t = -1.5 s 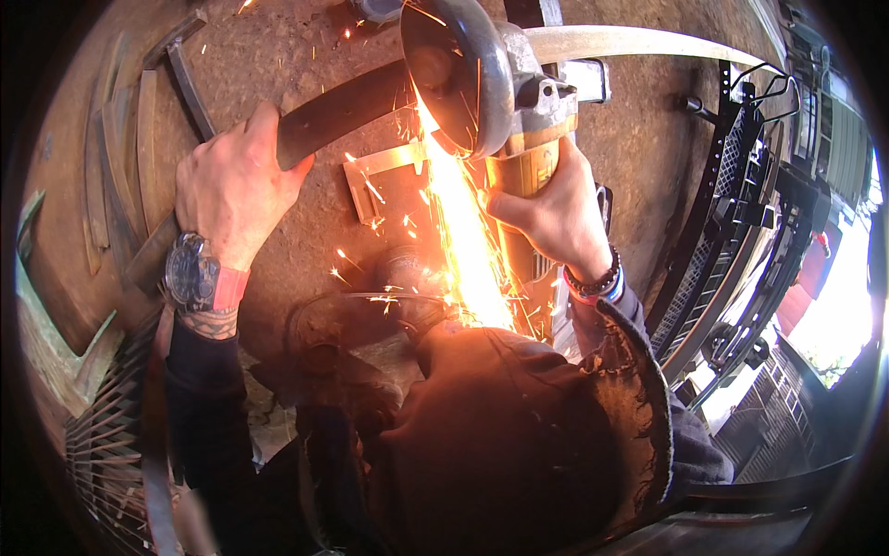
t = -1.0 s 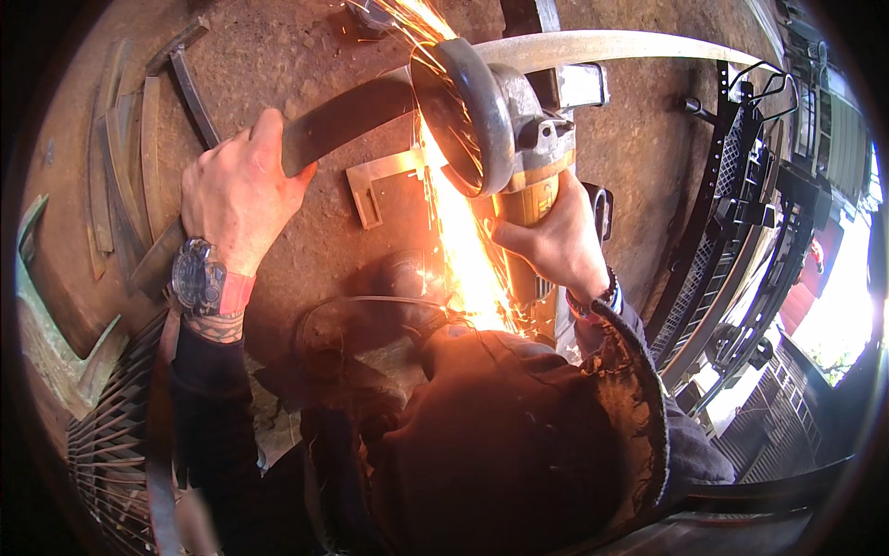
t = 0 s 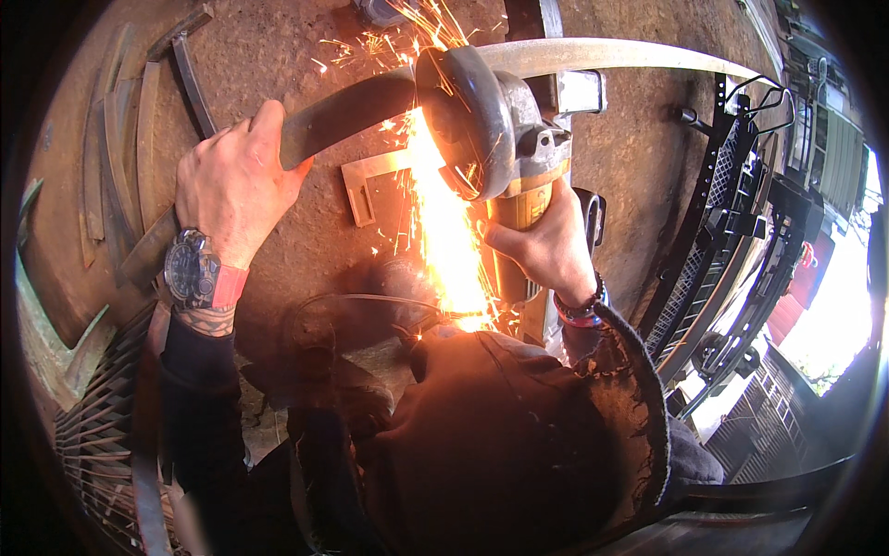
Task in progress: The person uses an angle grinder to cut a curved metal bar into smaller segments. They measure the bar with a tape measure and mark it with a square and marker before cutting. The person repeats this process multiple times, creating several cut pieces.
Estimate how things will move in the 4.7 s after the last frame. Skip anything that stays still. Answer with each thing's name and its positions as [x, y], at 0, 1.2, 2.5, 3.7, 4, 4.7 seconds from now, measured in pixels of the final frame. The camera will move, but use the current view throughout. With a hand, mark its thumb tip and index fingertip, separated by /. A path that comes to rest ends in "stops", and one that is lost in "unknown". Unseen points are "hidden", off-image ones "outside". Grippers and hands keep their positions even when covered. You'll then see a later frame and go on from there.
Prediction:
yellow angle grinder: [511, 167] [508, 161] [504, 162] [505, 152] [564, 156] [460, 94]
long curved metal bar: [583, 53] [580, 53] [578, 54] [590, 42] [624, 48] [624, 48]
short metal bar segment: hidden hidden hidden [297, 84] [311, 108] hidden
left hand: [296, 153]/[267, 130] [294, 153]/[273, 127] [294, 152]/[272, 123] [260, 104]/[255, 76] [299, 132]/[286, 110] [353, 288]/[369, 215]
right hand: [490, 224]/[506, 175] [485, 219]/[509, 168] [479, 223]/[504, 167] [479, 213]/[509, 150] [529, 208]/[544, 178] [430, 143]/[425, 99]

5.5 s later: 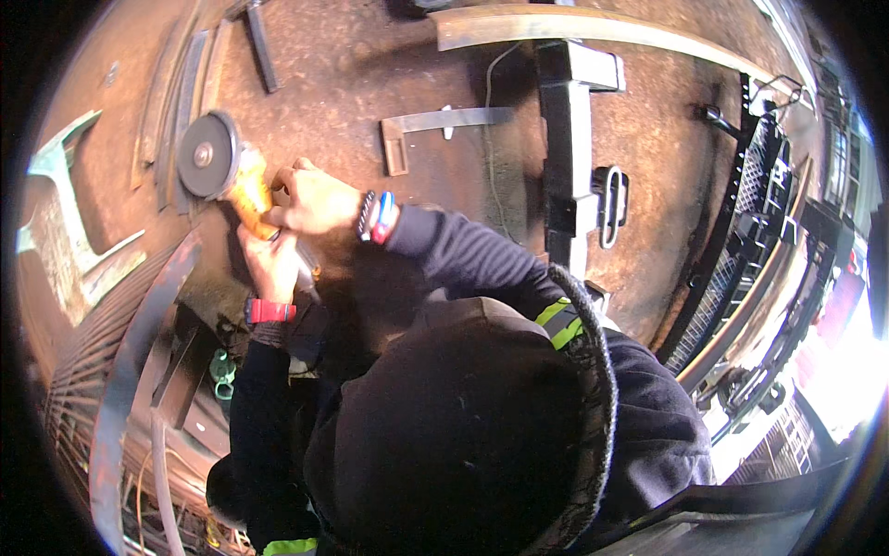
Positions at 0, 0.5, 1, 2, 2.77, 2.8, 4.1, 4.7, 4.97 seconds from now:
yellow angle grinder: [244, 189] [261, 201] [254, 203] stops
long curved metal bar: [618, 31] [618, 31] [657, 43] [308, 8] outside stops
tape measure with green blade: outside outside outside outside [452, 14] [454, 17] [438, 128] [438, 28] [384, 24]
white chalk marker: [447, 122] [454, 128] [456, 145] [460, 205] hidden hidden hidden hidden hidden
left hand: [293, 220]/[262, 211] [305, 230]/[262, 231] [576, 84]/[591, 42] [172, 107]/[191, 48] [374, 212]/[367, 191] [384, 204]/[377, 182] [269, 135]/[258, 151] [114, 176]/[113, 168] [117, 175]/[111, 172]
right hand: [271, 214]/[285, 202] [451, 147]/[469, 131] [430, 171]/[440, 160] [474, 198]/[442, 169] [415, 13]/outside [418, 13]/outside [422, 144]/[418, 127] [391, 1]/outside [338, 5]/outside

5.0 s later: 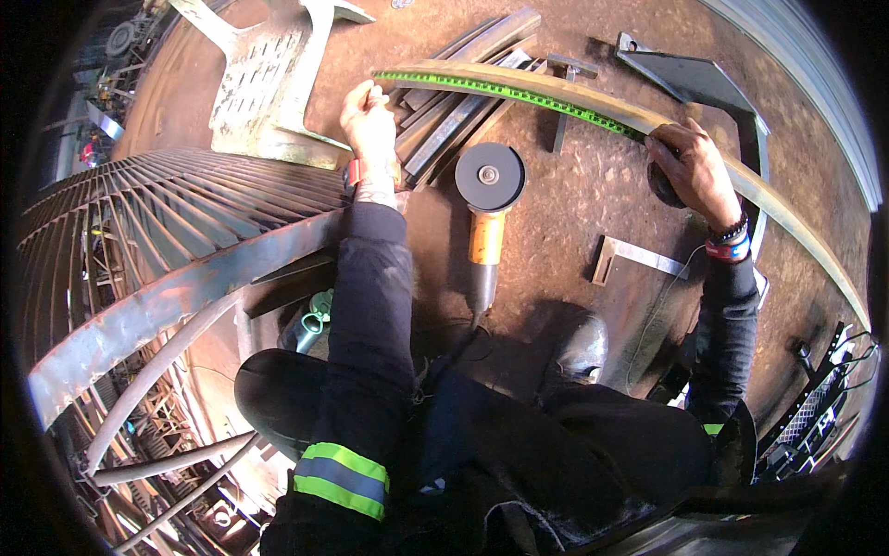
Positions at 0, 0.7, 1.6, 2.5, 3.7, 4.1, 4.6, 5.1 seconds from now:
tape measure with green blade: [667, 181] [676, 177] [728, 218] [677, 160] [674, 153] [664, 213] stops
metal try square: [628, 253] [628, 253] [628, 253] [628, 253] [628, 253] [628, 253] [616, 257] [604, 131]
white chalk marker: hidden hidden [760, 230] [612, 137] [683, 181] [651, 302] hidden hidden
left hand: [376, 88]/[370, 81] [436, 98]/[422, 81] [697, 198]/[718, 163] [689, 188]/[716, 162] [698, 179]/[726, 164] [595, 115]/[620, 81] [579, 252]/[584, 212] [577, 101]/[592, 90]
right hand: [653, 146]/[656, 144] [663, 146]/[668, 135] [743, 213]/[735, 198] [601, 142]/[617, 143] [674, 183]/[686, 166] [644, 292]/[660, 287] [636, 269]/[641, 259] [598, 159]/[601, 165]

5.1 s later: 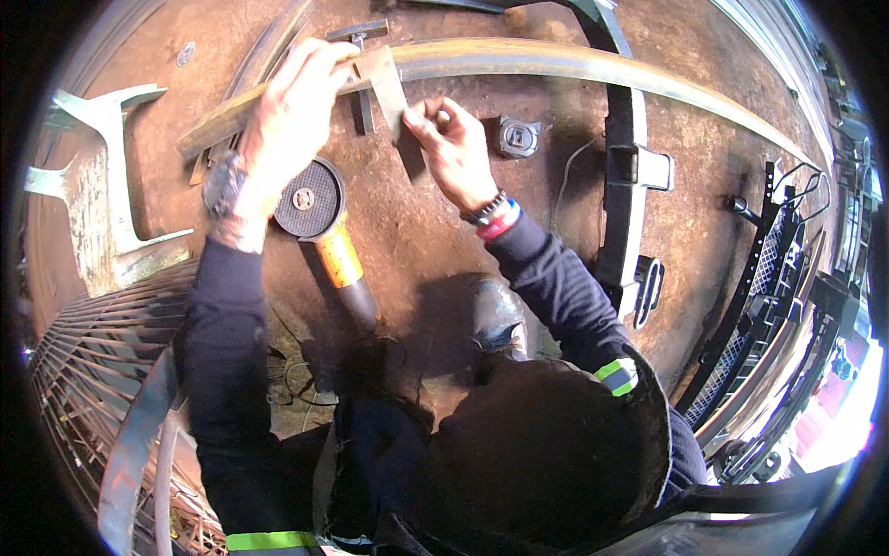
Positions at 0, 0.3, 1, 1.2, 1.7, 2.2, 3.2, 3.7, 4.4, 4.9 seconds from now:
long curved metal bar: [514, 56] [514, 56] [514, 56] [514, 56] [514, 56] [502, 53] [472, 62] [472, 64] [443, 66] [463, 68]
metal try square: [386, 90] [374, 79] [380, 85] [381, 83] [378, 74] [374, 91] [388, 103] [386, 109] stops
white chalk marker: hidden hidden [450, 120] [449, 105] [400, 60] [381, 158] [558, 82] [453, 113] [459, 47] [396, 43]
left hand: [341, 76]/[353, 53] [340, 84]/[349, 41] [328, 96]/[354, 51] [329, 95]/[357, 50] [331, 95]/[361, 50] [323, 68]/[334, 50] [322, 97]/[346, 55] [345, 86]/[353, 60] [333, 91]/[340, 64] [340, 87]/[347, 64]
right hand: [405, 119]/[412, 123] [389, 103]/[393, 109] [443, 121]/[437, 107] [443, 115]/[439, 105] [389, 85]/[411, 86] [400, 162]/[391, 163] [562, 94]/[550, 87] [465, 101]/[454, 92] [461, 61]/[456, 48] [406, 35]/[408, 31]

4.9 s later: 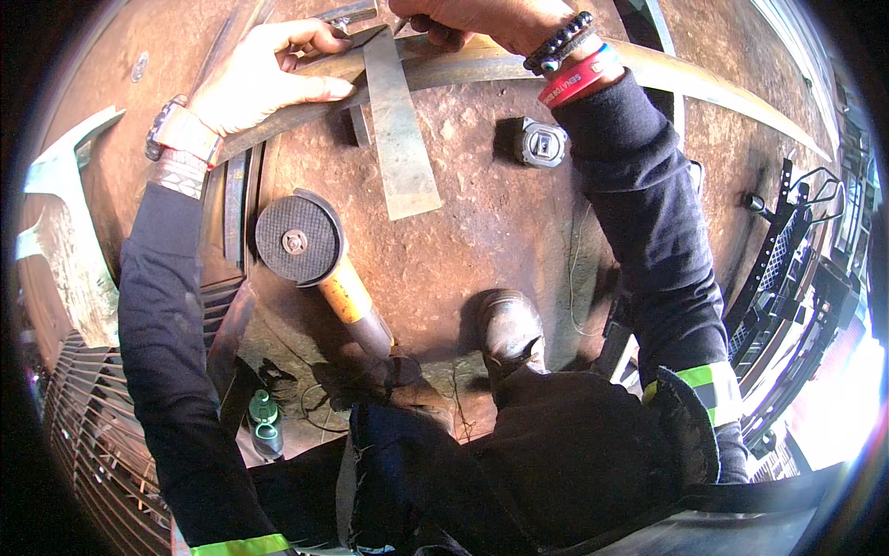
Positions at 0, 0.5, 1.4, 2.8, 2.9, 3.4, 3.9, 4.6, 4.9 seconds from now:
yellow angle grinder: [335, 281] [335, 281] [329, 263] [697, 304] [684, 306] [644, 266] [638, 253] stops
long curved metal bar: [486, 58] [417, 63] [492, 54] [575, 96] [588, 129] [634, 123] [621, 126] stops
metal try square: [396, 122] [390, 113] [572, 234] [567, 235] [567, 235] [567, 235] [567, 235] [567, 235] hidden
white chalk marker: [400, 25] [445, 88] [518, 212] stops
left hand: [332, 93]/[340, 60] [340, 80]/[342, 60] [383, 286]/[338, 296] [321, 164]/[313, 114] [388, 178]/[391, 124] [433, 153]/[444, 102] [427, 150]/[444, 119] stops
right hand: [414, 19]/[417, 14] [442, 139]/[450, 126] [576, 249]/[595, 226] [649, 307]/[654, 276] [635, 309]/[642, 288] [601, 296]/[617, 266] [597, 289]/[617, 252] stops

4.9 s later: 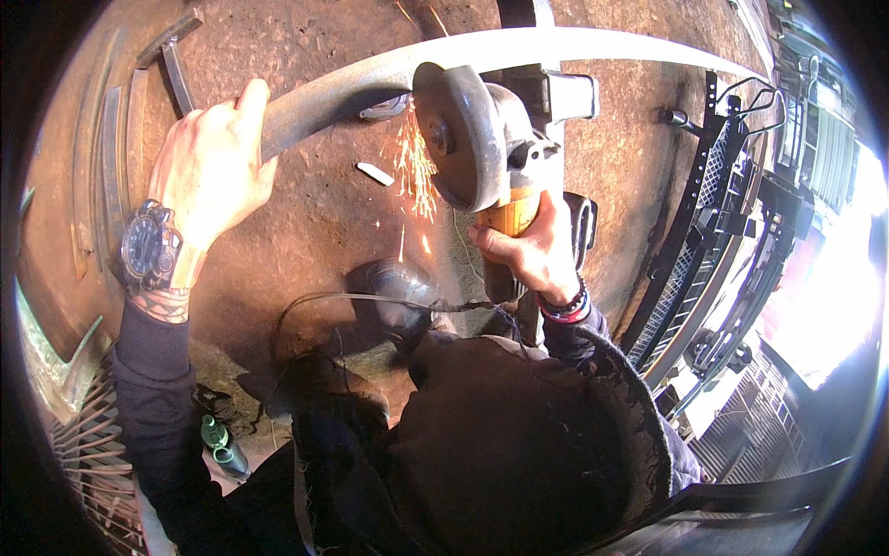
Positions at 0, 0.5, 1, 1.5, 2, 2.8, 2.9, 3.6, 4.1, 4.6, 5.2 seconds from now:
yellow angle grinder: [500, 181] [502, 182] [504, 179] [507, 175] [502, 160] [500, 142] [501, 141] [503, 166] [501, 131] [502, 163] [506, 131]
long curved metal bar: [465, 49] [466, 47] [460, 48] [475, 48] [505, 49] [525, 47] [526, 46] [498, 46] [531, 47] [492, 49] [530, 49]
left hand: [248, 136]/[252, 107] [247, 140]/[252, 107] [244, 152]/[250, 103] [243, 152]/[251, 109] [250, 142]/[250, 110] [256, 157]/[251, 105] [257, 155]/[251, 102] [262, 141]/[251, 110] [259, 142]/[253, 110] [257, 152]/[250, 106] [251, 153]/[250, 103]
right hand: [471, 231]/[498, 183] [471, 233]/[499, 178] [479, 235]/[499, 180] [481, 230]/[500, 177] [477, 218]/[500, 161] [476, 202]/[498, 146] [476, 201]/[496, 143] [485, 220]/[503, 167] [483, 194]/[499, 139] [485, 222]/[501, 166] [478, 193]/[499, 140]

